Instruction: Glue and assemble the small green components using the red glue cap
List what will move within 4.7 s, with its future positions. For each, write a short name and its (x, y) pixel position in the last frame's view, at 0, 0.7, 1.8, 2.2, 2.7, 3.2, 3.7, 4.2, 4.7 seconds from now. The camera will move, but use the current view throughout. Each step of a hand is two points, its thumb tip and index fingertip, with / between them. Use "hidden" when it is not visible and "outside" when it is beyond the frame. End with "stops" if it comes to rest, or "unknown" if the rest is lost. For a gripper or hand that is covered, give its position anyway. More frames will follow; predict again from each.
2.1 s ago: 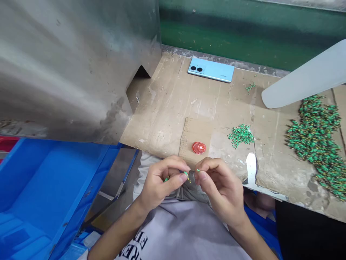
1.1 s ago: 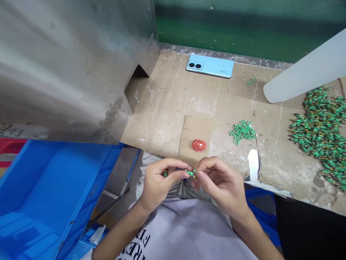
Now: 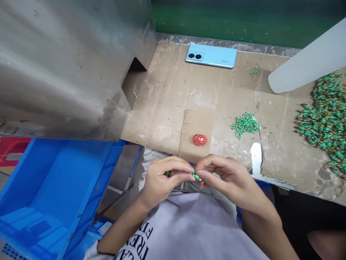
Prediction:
green and gold component body: (197, 178) (199, 180) (200, 187) (199, 189) (199, 190) (202, 182) (197, 177) (194, 177) (263, 144)
handful of green and gold components: (168, 174) (169, 175) hidden hidden hidden hidden (171, 183) (169, 179) hidden
left hand: (188, 174)/(184, 175) (189, 177)/(184, 178) (186, 181)/(184, 186) (187, 184)/(184, 188) (184, 181)/(184, 190) (187, 182)/(189, 180) (181, 175)/(186, 176) (179, 172)/(183, 176) (170, 157)/(175, 153)
right hand: (184, 171)/(184, 176) (186, 173)/(186, 181) (188, 180)/(188, 188) (186, 180)/(189, 189) (186, 184)/(188, 191) (187, 185)/(189, 183) (188, 180)/(187, 183) (186, 175)/(185, 181) (242, 144)/(247, 145)

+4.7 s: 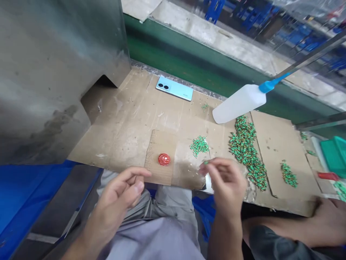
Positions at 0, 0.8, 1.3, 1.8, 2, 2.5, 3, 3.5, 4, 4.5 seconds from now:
handful of green and gold components: hidden hidden hidden hidden hidden hidden (140, 180) (137, 181) (140, 181) (137, 174)
left hand: (132, 181)/(138, 175) (130, 179)/(134, 172) (144, 182)/(149, 188) (148, 186)/(153, 188) (147, 187)/(150, 191) (147, 190)/(148, 193) (137, 180)/(140, 184) (138, 179)/(127, 186) (142, 186)/(137, 183) (132, 177)/(128, 175)
right hand: (193, 163)/(196, 164) (185, 155)/(184, 158) (184, 165)/(184, 165) (157, 190)/(152, 192) (157, 191)/(150, 192) (154, 189)/(149, 195) (166, 161)/(163, 164) (163, 161)/(160, 165) stops

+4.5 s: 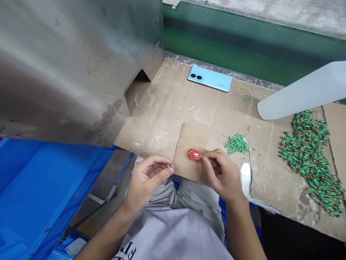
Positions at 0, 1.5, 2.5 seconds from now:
handful of green and gold components: (168, 166) (172, 171) (177, 177)
tiny green insert piece: (201, 157) (189, 174) (195, 176)
left hand: (163, 168)/(160, 166) (163, 171)/(160, 167) (172, 181)/(166, 171)
right hand: (193, 158)/(191, 161) (180, 176)/(178, 181) (185, 176)/(185, 182)

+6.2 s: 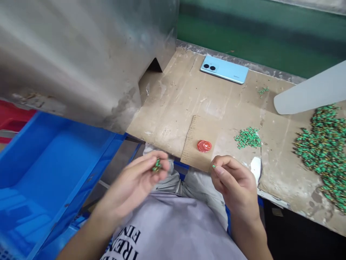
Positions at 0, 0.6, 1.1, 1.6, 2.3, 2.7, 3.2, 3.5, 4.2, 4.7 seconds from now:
handful of green and gold components: (157, 165) (183, 168) (187, 164) (183, 168) (180, 162) (177, 165) (179, 169) (179, 170) (181, 171) (182, 172)
tiny green insert piece: (214, 167) (208, 169) (199, 168) (198, 165) (207, 170) (207, 171) (199, 173) hidden hidden hidden
green and gold component body: hidden hidden hidden hidden (188, 164) (191, 170) (196, 174) (196, 176) (196, 180) (198, 182)
left hand: (154, 161)/(156, 159) (181, 165)/(180, 165) (181, 161)/(183, 157) (186, 167)/(188, 159) (182, 162)/(179, 159) (185, 167)/(178, 162) (189, 174)/(183, 166) (190, 177)/(183, 169) (191, 182)/(183, 175) (190, 179)/(181, 177)
right hand: (204, 163)/(203, 171) (198, 168)/(198, 175) (190, 171)/(187, 172) (188, 164)/(188, 168) (196, 169)/(196, 174) (195, 170)/(197, 175) (188, 172)/(188, 177) (187, 171)/(188, 179) (188, 175)/(186, 182) (190, 182)/(186, 183)

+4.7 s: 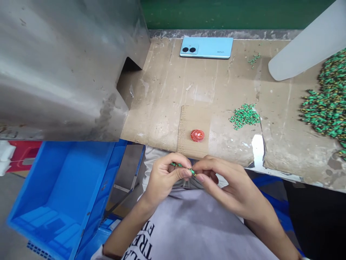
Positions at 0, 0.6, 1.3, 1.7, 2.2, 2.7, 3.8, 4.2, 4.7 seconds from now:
handful of green and gold components: (176, 165) (172, 166) hidden hidden hidden (181, 168) (183, 172) (183, 173) (174, 157)
green and gold component body: (192, 172) (191, 171) (191, 175) (191, 174) (190, 174) (197, 169) (192, 171) (207, 168) hidden
left hand: (183, 171)/(177, 170) (186, 176)/(177, 169) (189, 179)/(178, 177) (190, 180)/(178, 176) (186, 175)/(177, 174) (183, 172)/(187, 168) (175, 172)/(177, 180) (186, 168)/(187, 168) (171, 153)/(170, 149)
right hand: (185, 174)/(180, 175) (183, 174)/(182, 176) (184, 175)/(181, 178) (183, 173)/(182, 177) (183, 174)/(181, 179) (192, 172)/(188, 177) (181, 175)/(185, 178) (195, 169)/(194, 168) (310, 120)/(325, 117)

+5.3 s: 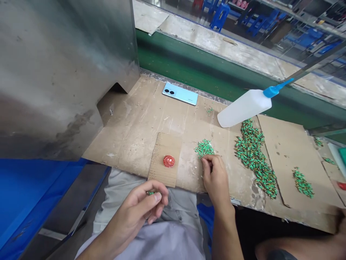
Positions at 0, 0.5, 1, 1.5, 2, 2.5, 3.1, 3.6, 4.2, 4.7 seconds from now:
handful of green and gold components: (151, 194) (152, 191) (153, 190) (153, 189) (153, 186) (146, 183) (152, 184) (147, 182) (122, 175) (125, 175)
tiny green insert piece: hidden hidden (169, 189) (166, 185) (166, 182) (176, 161) (174, 161) (174, 162) hidden hidden
left hand: (154, 190)/(155, 195) (162, 189)/(167, 195) (157, 189)/(159, 190) (151, 187)/(155, 191) (151, 183)/(155, 187) (148, 182)/(151, 179) (145, 174)/(152, 180) (146, 179)/(150, 180) (124, 168)/(125, 169) (128, 170)/(130, 168)
right hand: (192, 158)/(190, 160) (176, 183)/(172, 185) (160, 192)/(157, 192) (159, 186)/(155, 190) (160, 182)/(158, 187) (170, 163)/(167, 166) (167, 163)/(165, 168) (167, 163)/(166, 167) (148, 179)/(145, 183) (148, 177)/(145, 185)

